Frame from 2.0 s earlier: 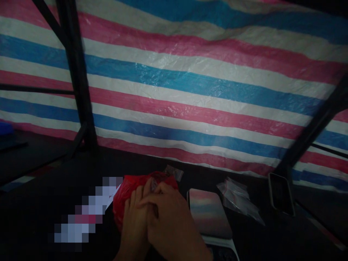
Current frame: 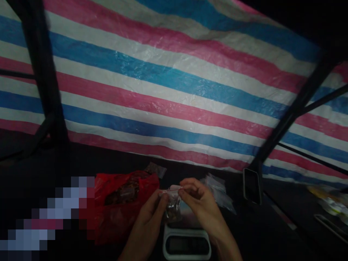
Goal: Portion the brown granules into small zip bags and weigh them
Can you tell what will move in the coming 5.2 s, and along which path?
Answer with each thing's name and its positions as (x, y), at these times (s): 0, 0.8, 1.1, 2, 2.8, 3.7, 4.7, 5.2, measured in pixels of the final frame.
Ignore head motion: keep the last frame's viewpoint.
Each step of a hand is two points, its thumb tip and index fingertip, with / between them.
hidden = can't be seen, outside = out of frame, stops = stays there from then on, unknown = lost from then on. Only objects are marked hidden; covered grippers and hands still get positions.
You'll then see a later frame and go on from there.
small clear zip bag: (173, 205) (187, 209) (187, 209) (187, 209) (162, 197) (156, 198) (175, 172) (175, 172)
small clear zip bag: hidden hidden hidden hidden hidden hidden (212, 183) (152, 202)
left hand: (169, 192)/(172, 198) (151, 212)/(157, 201) (146, 190)/(155, 191) (156, 212)/(167, 201) (163, 186)/(164, 192) (154, 188)/(156, 189) (135, 207)/(141, 195) (161, 207)/(156, 191)
right hand: (177, 190)/(178, 186) (207, 175)/(203, 173) (164, 184)/(157, 181) (195, 188)/(190, 189) (171, 184)/(172, 179) (157, 187)/(156, 175) (215, 181)/(212, 180) (155, 209)/(156, 205)

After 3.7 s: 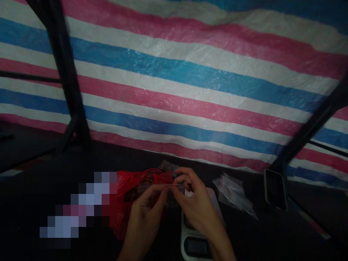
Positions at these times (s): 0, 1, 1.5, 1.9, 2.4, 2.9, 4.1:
small clear zip bag: (172, 196) (189, 171) stops
small clear zip bag: hidden (229, 183) (169, 201) (138, 223) hidden hidden (129, 199)
small clear scoop cup: (144, 188) (144, 188) (144, 188) (142, 191) (147, 189) (151, 187) (142, 188)
left hand: (170, 187)/(172, 187) (153, 205)/(158, 193) (179, 207)/(172, 189) (151, 213)/(151, 203) unknown
right hand: (173, 186)/(172, 173) (232, 181)/(229, 180) (174, 209)/(175, 205) (146, 192)/(141, 184) (169, 217)/(151, 215) (158, 194)/(146, 186) (141, 196)/(126, 184)

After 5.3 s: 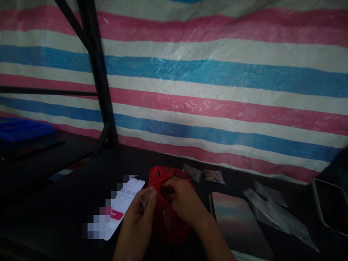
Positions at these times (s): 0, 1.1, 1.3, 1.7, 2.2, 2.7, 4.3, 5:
small clear zip bag: (145, 202) (154, 202) (153, 201) (153, 199) (147, 198) (155, 201) hidden (154, 202)
small clear scoop cup: hidden (175, 184) (178, 184) (168, 186) (171, 186) (174, 186) (169, 193) (163, 195)
left hand: (160, 188)/(157, 192) (166, 194)/(162, 190) (165, 194)/(160, 190) (160, 194)/(156, 184) (160, 189)/(154, 186) (166, 195)/(161, 187) unknown
right hand: (173, 199)/(158, 190) (181, 190)/(166, 185) (183, 188)/(172, 182) (175, 189)/(164, 183) (168, 199)/(152, 195) (178, 190)/(169, 182) (175, 198)/(164, 190) (168, 200)/(150, 197)

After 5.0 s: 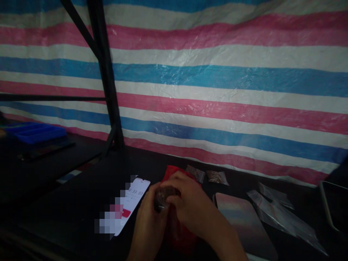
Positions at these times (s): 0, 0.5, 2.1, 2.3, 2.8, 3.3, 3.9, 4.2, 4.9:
small clear zip bag: (160, 201) (154, 198) (159, 216) (155, 212) (157, 208) (163, 206) (163, 205) (161, 203) (164, 200)
small clear scoop cup: (168, 193) (185, 186) hidden (180, 199) (180, 194) (171, 197) (167, 197) (168, 191) (179, 189)
left hand: (169, 196)/(165, 186) (165, 189)/(161, 187) (171, 212)/(166, 205) (166, 214)/(164, 203) (170, 199)/(163, 196) (171, 200)/(170, 196) (168, 200)/(167, 194) (168, 196)/(163, 192) (174, 193)/(161, 185)
right hand: (173, 198)/(156, 195) (188, 190)/(173, 188) (197, 207)/(179, 199) (192, 205)/(176, 194) (186, 198)/(176, 189) (177, 206)/(161, 199) (175, 204)/(153, 196) (176, 197)/(159, 186) (178, 206)/(173, 203)

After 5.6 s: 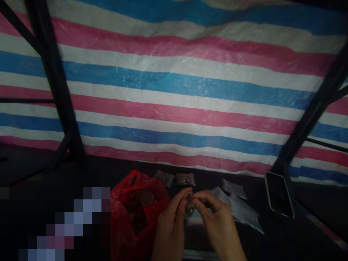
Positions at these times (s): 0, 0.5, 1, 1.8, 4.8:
small clear zip bag: (189, 206) (192, 209) (197, 216) (196, 215) (147, 208)
left hand: (185, 197)/(191, 189) (187, 192)/(189, 192) (181, 195)/(181, 195) (176, 191)/(176, 191) (136, 209)/(141, 198)
right hand: (190, 194)/(189, 200) (197, 193)/(199, 187) (209, 199)/(207, 193) (209, 195)/(205, 198) (140, 192)/(140, 183)

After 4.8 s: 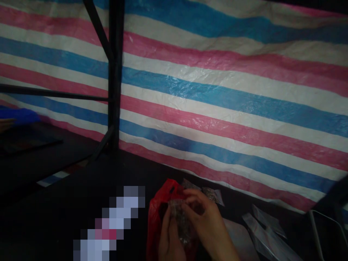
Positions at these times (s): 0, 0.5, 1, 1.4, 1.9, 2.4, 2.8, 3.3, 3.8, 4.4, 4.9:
small clear zip bag: (181, 220) (200, 218) (230, 229) (245, 237) (243, 241) (244, 240) (241, 238) (239, 239) (244, 241) (238, 240) (240, 244)
left hand: (170, 218)/(170, 206) (189, 216)/(192, 210) (221, 224)/(222, 217) (234, 230)/(230, 220) (233, 229)/(228, 219) (229, 222)/(226, 220) (238, 223)/(231, 222) (236, 221)/(230, 221) (240, 223)/(236, 225) (225, 216)/(212, 206) (219, 220)/(213, 214)
right hand: (183, 204)/(180, 193) (211, 213)/(212, 200) (246, 218)/(239, 208) (259, 224)/(254, 217) (254, 222)/(251, 210) (255, 219)/(250, 209) (247, 222)/(246, 209) (241, 222)/(238, 208) (243, 226)/(242, 210) (243, 223)/(244, 208) (269, 223)/(260, 219)

